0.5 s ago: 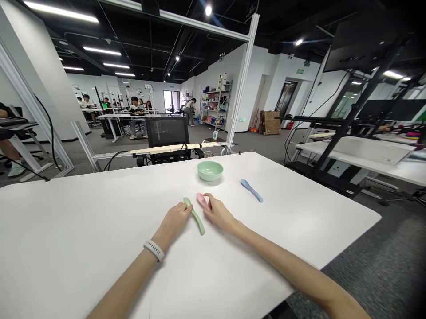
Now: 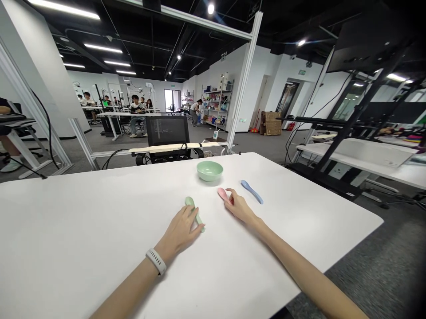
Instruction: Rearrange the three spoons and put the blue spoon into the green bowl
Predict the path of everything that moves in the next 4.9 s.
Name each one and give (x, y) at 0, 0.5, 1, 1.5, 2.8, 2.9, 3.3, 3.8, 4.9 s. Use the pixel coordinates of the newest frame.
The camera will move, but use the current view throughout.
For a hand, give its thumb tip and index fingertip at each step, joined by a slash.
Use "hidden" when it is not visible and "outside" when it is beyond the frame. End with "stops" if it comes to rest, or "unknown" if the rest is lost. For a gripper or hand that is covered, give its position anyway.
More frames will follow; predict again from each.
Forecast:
blue plastic spoon: (252, 191) (252, 191) (252, 191) (252, 191) (252, 191) (252, 191) (252, 191) (250, 189) (215, 173)
right hand: (226, 203)/(225, 192) (226, 203)/(225, 191) (226, 202)/(224, 191) (226, 203)/(224, 191) (229, 193)/(223, 190) (228, 194)/(223, 190) (229, 194)/(223, 190) (250, 189)/(252, 189) (222, 163)/(222, 162)

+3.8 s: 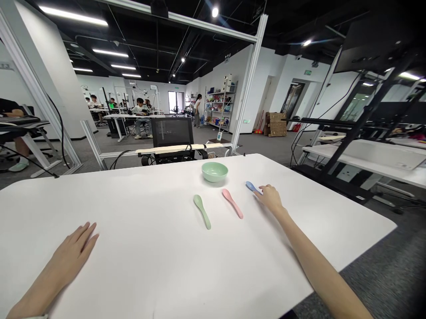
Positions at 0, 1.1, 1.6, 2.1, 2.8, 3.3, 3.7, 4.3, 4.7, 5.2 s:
green plastic spoon: (202, 211) (202, 211) (202, 211) (202, 211) (202, 211) (199, 202) (213, 192) (255, 191) stops
blue plastic spoon: (256, 191) (220, 174) (220, 174) (220, 174) (214, 172) (188, 213) (199, 210) (198, 210) (201, 209) (202, 210)
left hand: (93, 239)/(93, 226) (95, 239)/(94, 226) (95, 238)/(93, 225) (94, 239)/(94, 225) (115, 229)/(119, 215) (180, 215)/(186, 210) (194, 212)/(202, 205) (206, 224)/(202, 207) (211, 223)/(204, 205) (212, 224)/(207, 205)
right hand: (256, 191)/(258, 190) (227, 164)/(227, 162) (241, 199)/(237, 195) (226, 169)/(227, 170) (215, 173)/(215, 175) (194, 207)/(194, 207) (216, 198)/(210, 190) (256, 193)/(256, 191) (259, 190)/(261, 192) (259, 190)/(260, 193)

